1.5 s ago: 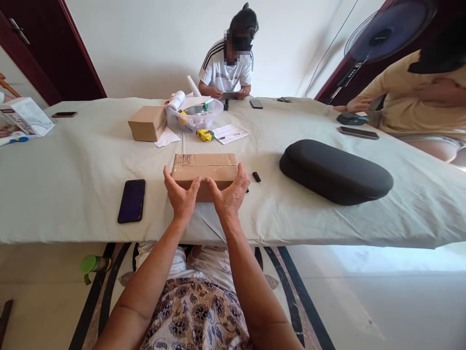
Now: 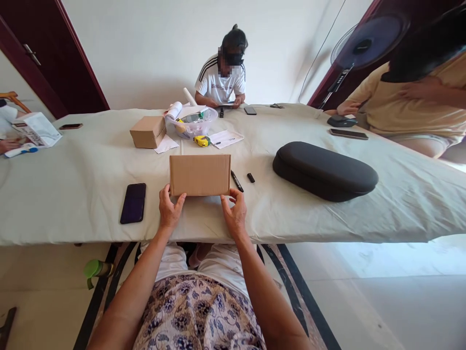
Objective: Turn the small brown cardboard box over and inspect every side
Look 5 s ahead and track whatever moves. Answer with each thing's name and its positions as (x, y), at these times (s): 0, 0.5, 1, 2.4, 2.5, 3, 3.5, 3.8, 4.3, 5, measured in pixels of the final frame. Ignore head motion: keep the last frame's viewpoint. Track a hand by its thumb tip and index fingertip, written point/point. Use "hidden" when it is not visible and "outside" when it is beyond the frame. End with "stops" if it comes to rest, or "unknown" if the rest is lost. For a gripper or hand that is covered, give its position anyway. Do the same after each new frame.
left hand: (184, 194)/(170, 185) (194, 199)/(164, 182) (184, 194)/(165, 182) (183, 195)/(173, 187) (182, 195)/(173, 188) (183, 193)/(170, 185) (194, 199)/(168, 182) (193, 200)/(168, 182) (184, 197)/(169, 185) (186, 198)/(170, 185)
right hand: (223, 195)/(228, 191) (200, 195)/(226, 186) (225, 194)/(225, 190) (227, 199)/(228, 197) (226, 200)/(226, 196) (217, 199)/(225, 194) (213, 199)/(226, 193) (214, 199)/(227, 194) (226, 201)/(227, 193) (224, 199)/(228, 193)

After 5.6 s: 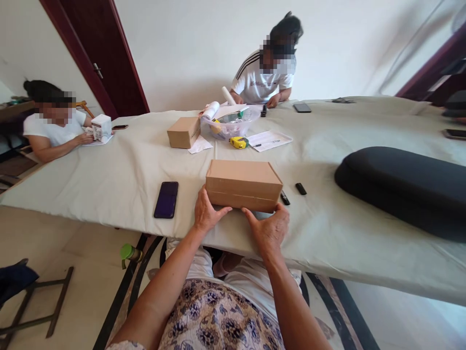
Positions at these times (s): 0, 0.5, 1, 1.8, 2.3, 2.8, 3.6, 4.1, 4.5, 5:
left hand: (230, 208)/(204, 185) (230, 208)/(202, 185) (221, 203)/(199, 183) (214, 202)/(204, 193) (206, 188)/(205, 185) (206, 193)/(204, 187) (211, 194)/(203, 182) (224, 193)/(211, 186) stops
right hand: (244, 207)/(271, 202) (243, 209)/(270, 204) (272, 211)/(272, 210) (268, 208)/(275, 205) (272, 198)/(273, 193) (273, 199)/(271, 190) (271, 198)/(270, 190) (269, 198)/(269, 190) (267, 197)/(272, 190) (251, 192)/(266, 181)

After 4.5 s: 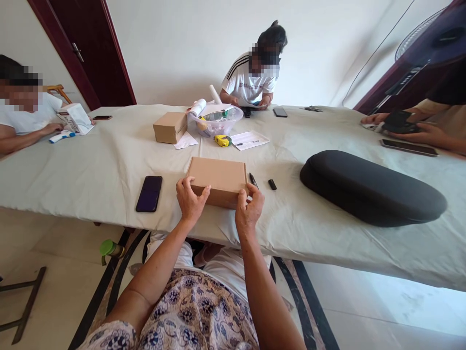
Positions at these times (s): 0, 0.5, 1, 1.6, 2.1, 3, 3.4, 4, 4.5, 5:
small brown taped cardboard box: (217, 182) (215, 180) (219, 178) (225, 174) (222, 176) (222, 171) (212, 172) stops
left hand: (207, 187)/(194, 180) (206, 186)/(193, 179) (195, 176)/(194, 169) (204, 185)/(207, 181) (203, 184)/(207, 180) (190, 187)/(192, 183) (193, 179)/(186, 166) (202, 176)/(199, 168) stops
right hand: (243, 191)/(248, 185) (230, 186)/(243, 176) (237, 200)/(238, 191) (212, 189)/(207, 187) (247, 191)/(241, 191) (237, 193)/(234, 187) (221, 186)/(219, 183) (225, 187)/(219, 183) stops

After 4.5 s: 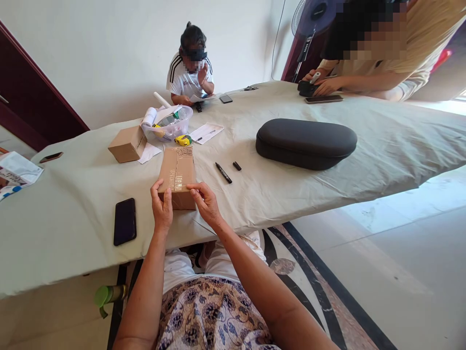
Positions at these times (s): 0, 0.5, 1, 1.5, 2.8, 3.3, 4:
left hand: (167, 189)/(163, 181) (169, 188)/(162, 182) (169, 191)/(153, 184) (182, 204)/(159, 186) (140, 193)/(139, 183) (163, 193)/(155, 184) (165, 189)/(156, 180)
right hand: (192, 190)/(186, 189) (193, 187)/(187, 187) (194, 189)/(186, 188) (177, 196)/(171, 195) (207, 183)/(206, 179) (202, 182)/(203, 182) (212, 191)/(212, 193)

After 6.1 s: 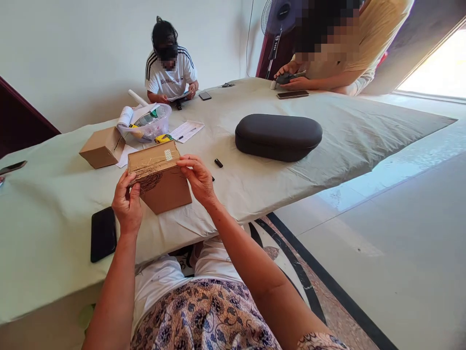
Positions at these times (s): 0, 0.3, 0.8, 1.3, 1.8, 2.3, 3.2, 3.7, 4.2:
small brown taped cardboard box: (159, 178) (159, 177) (158, 178) (158, 179) (160, 179) (159, 178) (158, 177) (143, 180) (159, 183)
left hand: (138, 184)/(135, 174) (138, 184)/(136, 174) (137, 185)/(135, 175) (138, 185)/(135, 176) (138, 185)/(135, 176) (138, 185)/(136, 175) (137, 186)/(134, 175) (112, 200)/(105, 191) (148, 215)/(146, 211)
right hand: (183, 166)/(175, 165) (183, 167)/(176, 166) (182, 168)/(176, 167) (182, 169)/(177, 167) (182, 168)/(177, 167) (183, 168)/(178, 167) (188, 190)/(186, 184) (185, 198)/(182, 191) (186, 181)/(183, 175)

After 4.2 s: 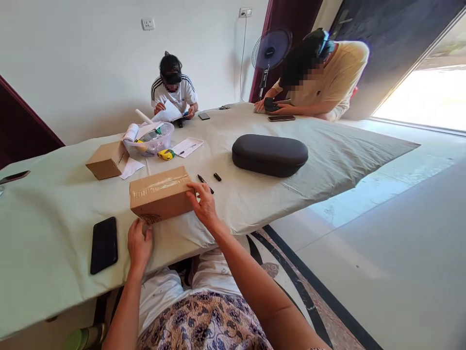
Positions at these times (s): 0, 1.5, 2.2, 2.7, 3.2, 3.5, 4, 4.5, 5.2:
right hand: (188, 192)/(186, 187) (189, 205)/(190, 204) (189, 206)/(192, 205) (186, 206)/(195, 204) (191, 206)/(195, 204) (192, 206)/(195, 204) stops

